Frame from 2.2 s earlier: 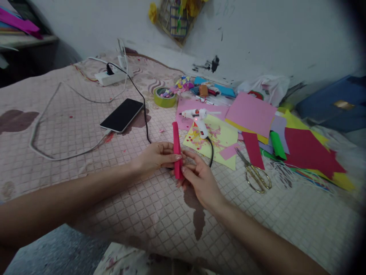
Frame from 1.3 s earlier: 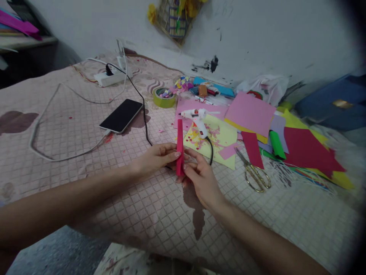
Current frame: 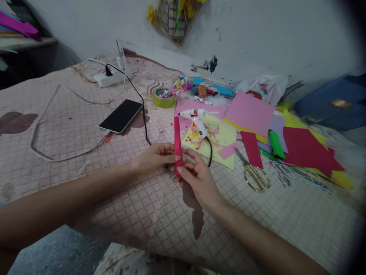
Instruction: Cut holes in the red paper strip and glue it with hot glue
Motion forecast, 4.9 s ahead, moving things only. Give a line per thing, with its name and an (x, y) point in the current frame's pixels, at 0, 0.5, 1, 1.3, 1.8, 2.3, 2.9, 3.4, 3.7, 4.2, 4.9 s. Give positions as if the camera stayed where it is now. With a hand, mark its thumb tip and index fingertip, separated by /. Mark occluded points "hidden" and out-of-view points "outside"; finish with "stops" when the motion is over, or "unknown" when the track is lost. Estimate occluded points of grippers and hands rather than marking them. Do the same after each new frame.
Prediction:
folded red paper strip: (178, 147) (177, 145) (175, 146) (173, 147) (173, 146) (174, 152) (175, 168) (175, 164) (174, 163) (177, 144) (172, 146)
left hand: (185, 159)/(185, 157) (183, 153)/(180, 160) (183, 150)/(181, 158) (180, 146)/(180, 155) (179, 150)/(182, 150) (179, 151)/(185, 152) (183, 161)/(188, 164) (181, 159)/(184, 162) (179, 153)/(184, 160) (178, 149)/(180, 144) (176, 145)/(178, 149)
right hand: (176, 166)/(180, 152) (175, 169)/(181, 153) (173, 172)/(179, 154) (173, 174)/(179, 155) (181, 163)/(181, 153) (196, 155)/(196, 163) (200, 150)/(196, 150) (206, 148)/(201, 151) (204, 151)/(202, 152) (186, 165)/(187, 165) (206, 130)/(211, 124)

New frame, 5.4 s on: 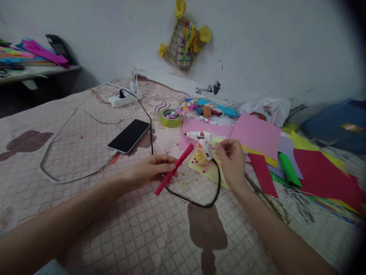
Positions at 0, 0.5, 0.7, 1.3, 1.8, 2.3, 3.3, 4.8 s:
folded red paper strip: (174, 169) (177, 195) (169, 200) (166, 209) (164, 202) (163, 186) stops
white hot glue gun: (202, 139) (202, 139) (202, 139) (202, 139) (202, 139) (202, 138) (204, 210) (194, 218)
left hand: (178, 169)/(178, 167) (188, 190)/(187, 191) (188, 185)/(185, 190) (188, 191)/(185, 191) (185, 184)/(181, 187) (178, 170)/(172, 171) (178, 169)/(173, 170) (176, 172)/(175, 172)
right hand: (213, 145)/(218, 146) (196, 171)/(196, 174) (190, 177)/(189, 178) (184, 181)/(182, 180) (209, 163)/(206, 167) (197, 146)/(209, 151) (204, 214)/(208, 220) (201, 217)/(204, 225)

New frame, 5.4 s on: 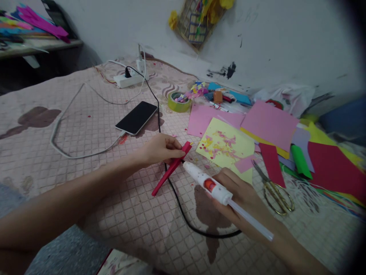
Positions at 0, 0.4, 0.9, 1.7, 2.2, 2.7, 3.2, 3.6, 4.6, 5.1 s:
folded red paper strip: (172, 168) (172, 169) (172, 168) (172, 168) (172, 168) (172, 168) (172, 169) (172, 169) (174, 184) (177, 191)
white hot glue gun: (210, 186) (215, 179) (219, 171) (210, 185) (201, 203) (205, 198) (216, 176) (227, 159) (212, 123) (212, 123)
left hand: (185, 155)/(184, 156) (186, 156)/(184, 156) (186, 156)/(184, 156) (186, 156)/(184, 155) (185, 155)/(183, 155) (184, 155)/(183, 154) (185, 155)/(184, 156) (186, 156)/(184, 156) (199, 165)/(193, 166) (201, 171)/(199, 172)
right hand: (212, 189)/(211, 193) (215, 184)/(217, 190) (218, 177)/(221, 185) (213, 190)/(211, 193) (208, 207)/(203, 209) (208, 202)/(209, 206) (215, 180)/(219, 190) (220, 167)/(222, 173) (209, 163)/(208, 146) (203, 168)/(199, 157)

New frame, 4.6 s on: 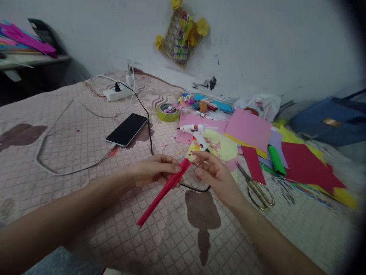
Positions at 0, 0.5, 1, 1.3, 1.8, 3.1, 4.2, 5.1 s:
folded red paper strip: (164, 192) (167, 198) (166, 201) (168, 190) (167, 189) (180, 209) stops
left hand: (186, 171)/(182, 173) (188, 177)/(187, 178) (190, 178)/(189, 182) (188, 170)/(187, 182) (183, 187)/(184, 182) (180, 242)/(186, 230) (175, 239)/(183, 231) (176, 240)/(185, 230)
right hand: (196, 168)/(195, 154) (190, 174)/(187, 164) (188, 173)/(191, 172) (190, 170)/(194, 172) (187, 175)/(190, 172) (208, 213)/(198, 207) (217, 223)/(204, 219) (206, 228)/(193, 221)

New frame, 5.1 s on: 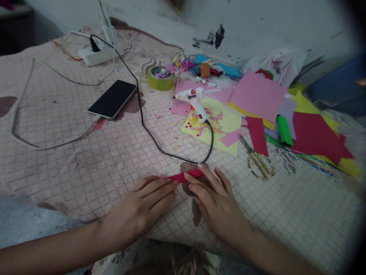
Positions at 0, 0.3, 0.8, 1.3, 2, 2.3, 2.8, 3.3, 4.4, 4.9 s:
folded red paper strip: (174, 180) (172, 180) (171, 181) (173, 179) (172, 182) (174, 176) (186, 127) (180, 134) (174, 156) (174, 152)
left hand: (167, 206)/(178, 198) (152, 211)/(163, 202) (143, 208)/(156, 200) (165, 181)/(167, 181) (164, 173)/(164, 180) (158, 121)/(151, 137) (196, 140)/(191, 140) (189, 145)/(185, 140) (190, 148)/(186, 162) (189, 147)/(185, 154)
right hand: (199, 195)/(187, 190) (198, 194)/(187, 190) (207, 187)/(197, 181) (206, 189)/(195, 180) (193, 179)/(188, 173) (196, 173)/(198, 178) (200, 146)/(202, 152) (201, 150)/(201, 155) (206, 149)/(203, 152) (207, 144)/(207, 142)

